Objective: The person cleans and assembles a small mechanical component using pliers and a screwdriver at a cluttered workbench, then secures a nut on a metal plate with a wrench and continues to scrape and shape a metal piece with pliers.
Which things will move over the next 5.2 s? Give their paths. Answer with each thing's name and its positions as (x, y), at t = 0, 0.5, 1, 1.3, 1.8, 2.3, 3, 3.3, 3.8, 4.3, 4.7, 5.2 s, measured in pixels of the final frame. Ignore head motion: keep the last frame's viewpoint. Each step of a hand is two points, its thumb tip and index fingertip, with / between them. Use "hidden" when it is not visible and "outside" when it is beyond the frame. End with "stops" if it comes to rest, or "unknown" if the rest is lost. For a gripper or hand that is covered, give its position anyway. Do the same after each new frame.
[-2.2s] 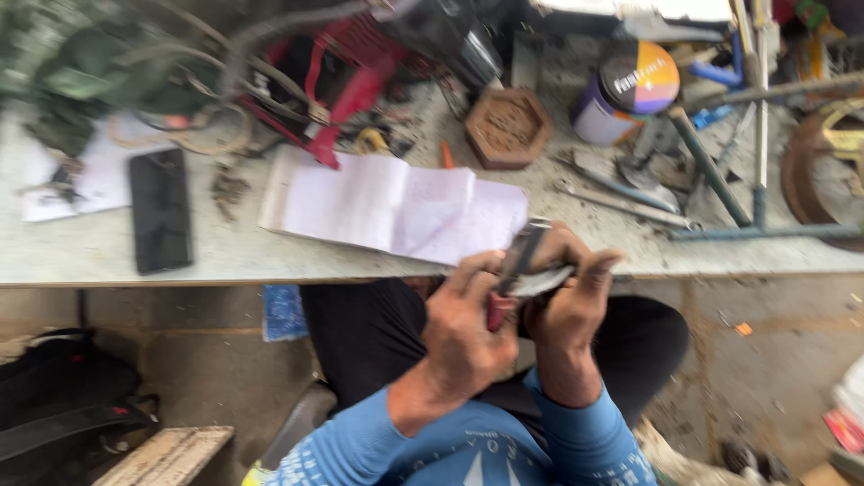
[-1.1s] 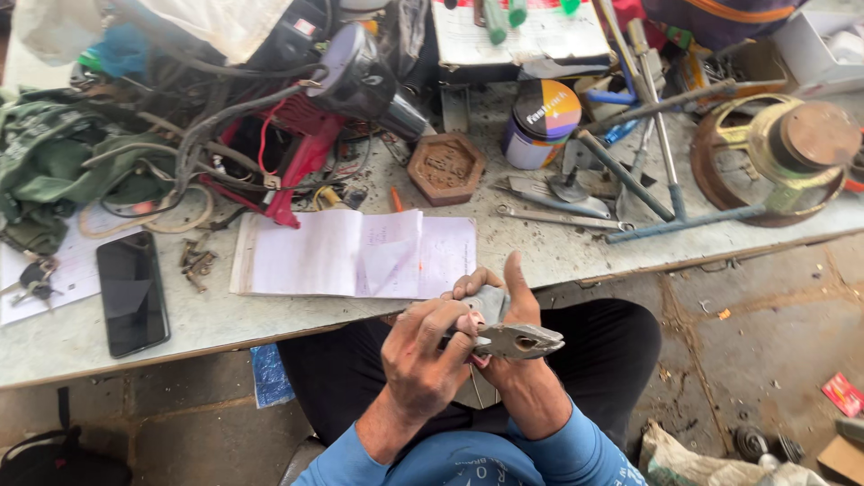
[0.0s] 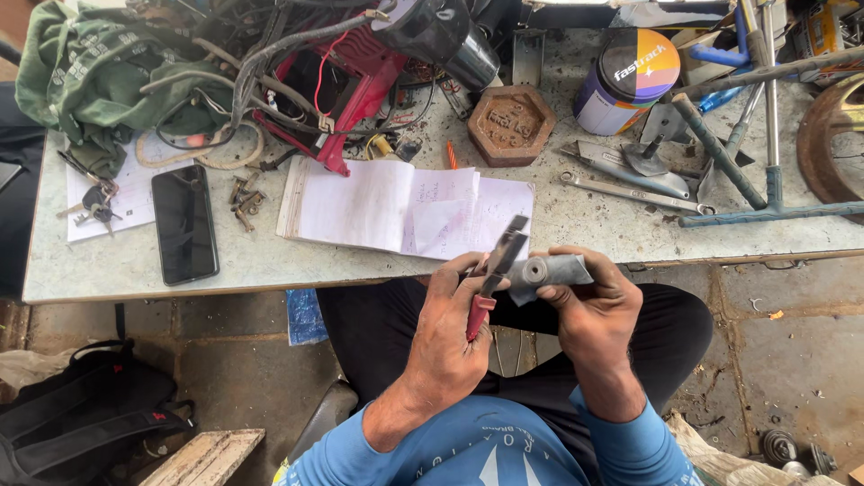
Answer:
red-handled pliers: (489, 281) (472, 266) (475, 260) (471, 257) (419, 206) (446, 197) (446, 206) (449, 189) (405, 213) stops
curved metal plate with bolt: (545, 274) (528, 274) (511, 278) (504, 285) (443, 237) (470, 237) (474, 265) (475, 258) (474, 253) (495, 271) (476, 260) (484, 227)
T-handle socket wrench with blue grip: (771, 132) (771, 132) (771, 132) (771, 132) (771, 132) (771, 132) (771, 132) (771, 132) (721, 156) (739, 108) (828, 111) (732, 306)
left hand: (483, 321)/(502, 280) (512, 306)/(498, 257) (496, 284)/(503, 264) (496, 284)/(502, 264) (448, 223)/(439, 229) (472, 224)/(428, 198) (466, 248)/(453, 228) (467, 237)/(460, 225) (453, 219)/(461, 227) (472, 254)/(493, 245) (448, 242)/(473, 236) (490, 244)/(472, 233)
right hand: (540, 285)/(556, 252) (500, 300)/(547, 236) (517, 310)/(543, 251) (560, 301)/(576, 266) (568, 291)/(587, 265) (583, 298)/(603, 274) (637, 288)/(668, 266) (716, 239)/(744, 219) (703, 262)/(706, 221) (741, 183)/(759, 157) (828, 219)/(847, 192) (820, 385)/(843, 378)

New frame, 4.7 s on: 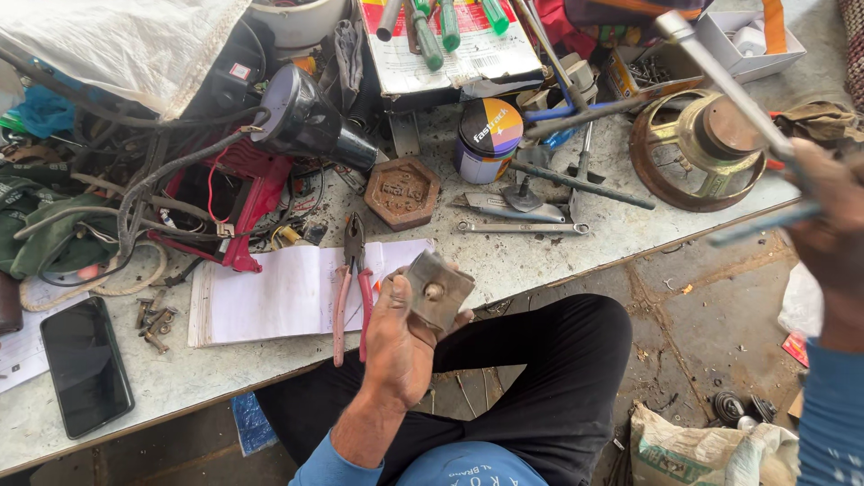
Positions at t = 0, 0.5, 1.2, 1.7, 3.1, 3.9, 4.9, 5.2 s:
curved metal plate with bolt: (433, 293) (438, 257) (439, 281) (430, 300) (417, 275) (400, 273) (465, 301) (592, 390)
T-handle socket wrench with blue grip: (749, 115) (690, 302) (623, 325) (593, 335) hidden (574, 332) (632, 324) (631, 351)
left hand: (401, 280)/(428, 266) (446, 274)/(427, 264) (449, 308)/(413, 230) (455, 333)/(451, 265) (412, 277)/(429, 271) (395, 269)/(413, 272) (499, 331)/(496, 270) (626, 405)/(635, 366)
right hand: (765, 200)/(779, 173) (778, 356)/(797, 346) (747, 378)/(752, 367) (707, 350)/(719, 342) unknown

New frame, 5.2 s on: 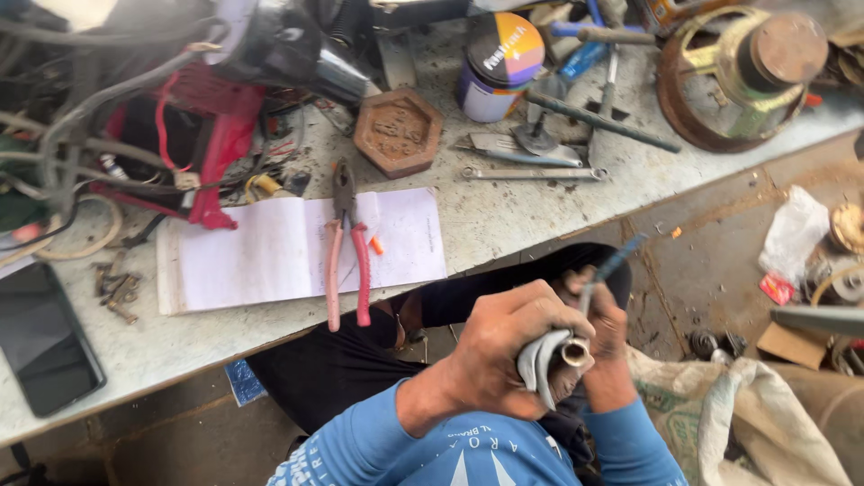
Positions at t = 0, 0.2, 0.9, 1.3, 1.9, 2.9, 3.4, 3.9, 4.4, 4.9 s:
curved metal plate with bolt: (541, 364) (570, 375) (529, 329) (455, 266) (452, 265) (455, 292) (453, 284) (475, 300) (483, 301) (509, 318)
T-handle socket wrench with blue grip: (585, 308) (573, 294) (575, 296) (631, 288) (612, 284) (610, 289) (636, 300) (649, 293) (662, 296) (684, 302)
left hand: (579, 373)/(582, 331) (603, 371)/(606, 335) (581, 359)/(568, 313) (440, 302)/(477, 227) (454, 307)/(459, 215) (492, 309)/(472, 241) (474, 283)/(473, 276) (501, 302)/(487, 283) (505, 293)/(496, 286) (533, 312)/(520, 305)
right hand: (600, 276)/(584, 278) (571, 245)/(553, 247) (593, 276)/(579, 267) (716, 306)/(709, 308) (724, 284)/(719, 296) (707, 281)/(730, 278) (735, 306)/(776, 294) (744, 286)/(766, 282) (770, 306)/(802, 297) (767, 301)/(786, 290)

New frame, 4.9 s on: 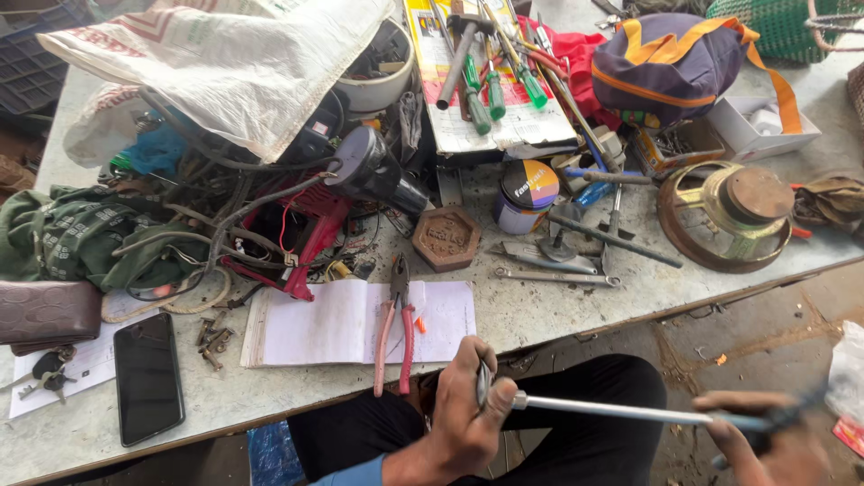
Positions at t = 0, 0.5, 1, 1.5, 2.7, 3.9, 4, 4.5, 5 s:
curved metal plate with bolt: (483, 385) (482, 373) (481, 364) (509, 346) (435, 289) (445, 302) (447, 318) (442, 381) (482, 387)
T-handle socket wrench with blue grip: (641, 413) (607, 432) (626, 418) (649, 377) (559, 241) (543, 243) (534, 240) (522, 226) (544, 203)
left hand: (506, 379)/(494, 377) (546, 462)/(540, 454) (497, 349)/(492, 359) (538, 424)/(510, 309) (433, 297)/(443, 280) (435, 314)/(449, 290) (434, 322)/(447, 309) (435, 379)/(460, 356) (485, 386)/(497, 362)
right hand: (713, 421)/(730, 415) (661, 418)/(659, 425) (712, 441)/(755, 431) (748, 405)/(760, 413) (629, 278)/(632, 278) (591, 271)/(605, 259) (583, 268)/(618, 252) (569, 247)/(609, 244) (597, 206)/(628, 206)

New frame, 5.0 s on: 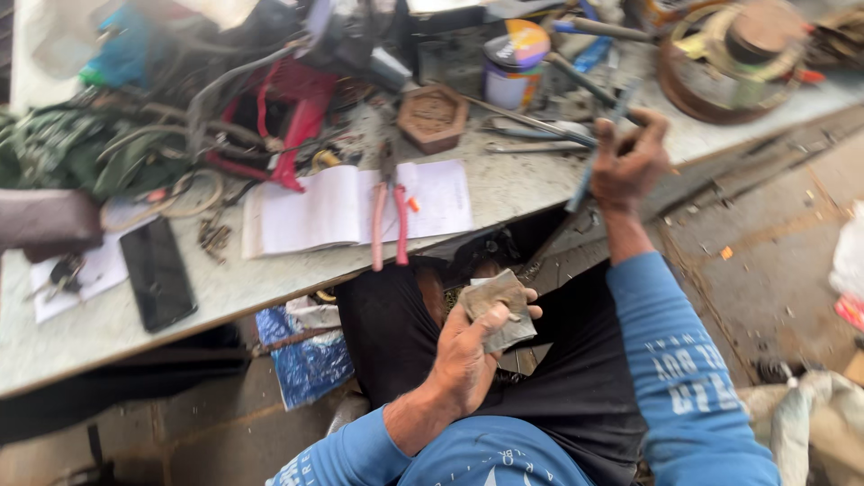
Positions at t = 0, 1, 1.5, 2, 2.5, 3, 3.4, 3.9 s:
curved metal plate with bolt: (498, 311) hidden hidden hidden outside outside outside outside
right hand: (598, 118)/(632, 116) (659, 355)/(676, 346) (676, 358)/(683, 358) outside outside outside outside outside

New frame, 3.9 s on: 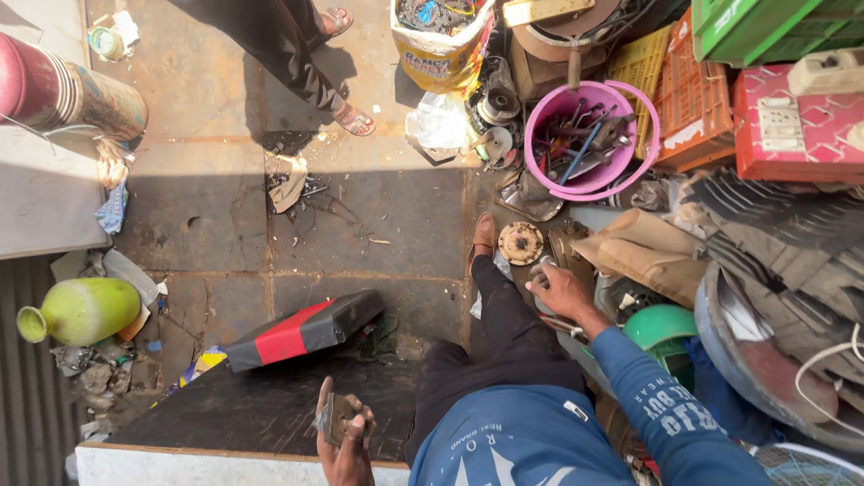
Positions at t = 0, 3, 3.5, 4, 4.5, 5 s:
curved metal plate with bolt: (337, 421) (444, 223) stops
left hand: (360, 411)/(327, 379) (447, 229)/(444, 205) stops

